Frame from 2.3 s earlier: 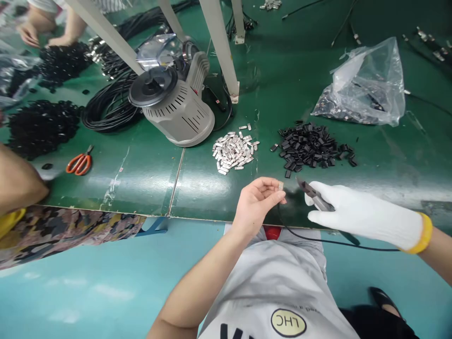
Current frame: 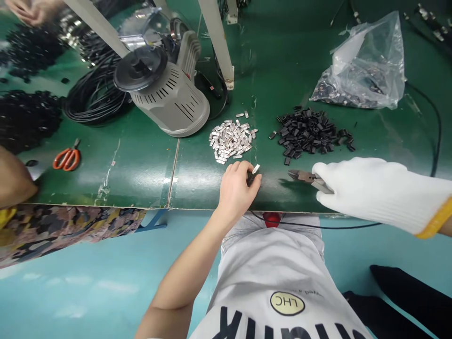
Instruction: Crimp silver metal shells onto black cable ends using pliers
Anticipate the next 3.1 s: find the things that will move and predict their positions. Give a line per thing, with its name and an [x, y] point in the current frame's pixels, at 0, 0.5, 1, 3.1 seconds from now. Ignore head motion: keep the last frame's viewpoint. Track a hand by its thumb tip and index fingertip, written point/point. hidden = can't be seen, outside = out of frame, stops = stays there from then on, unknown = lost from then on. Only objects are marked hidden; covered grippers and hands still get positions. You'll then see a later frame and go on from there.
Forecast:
long black cable: [357, 227] [351, 227] [387, 250] [329, 219]
left hand: [256, 176]/[255, 177] [253, 177]/[252, 178] [271, 173]/[270, 175] [262, 176]/[260, 168]
right hand: [320, 193]/[329, 183] [314, 193]/[326, 187] [311, 194]/[319, 186] unknown

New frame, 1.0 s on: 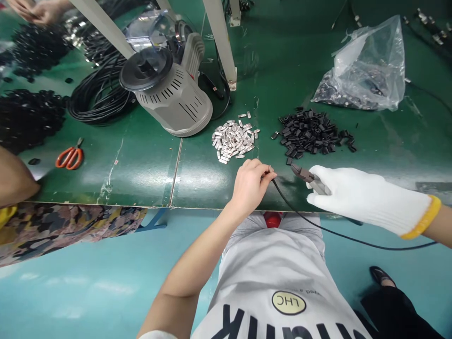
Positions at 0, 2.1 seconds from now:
long black cable: [388, 249] [332, 218]
left hand: [273, 173]/[272, 175] [265, 176]/[262, 168]

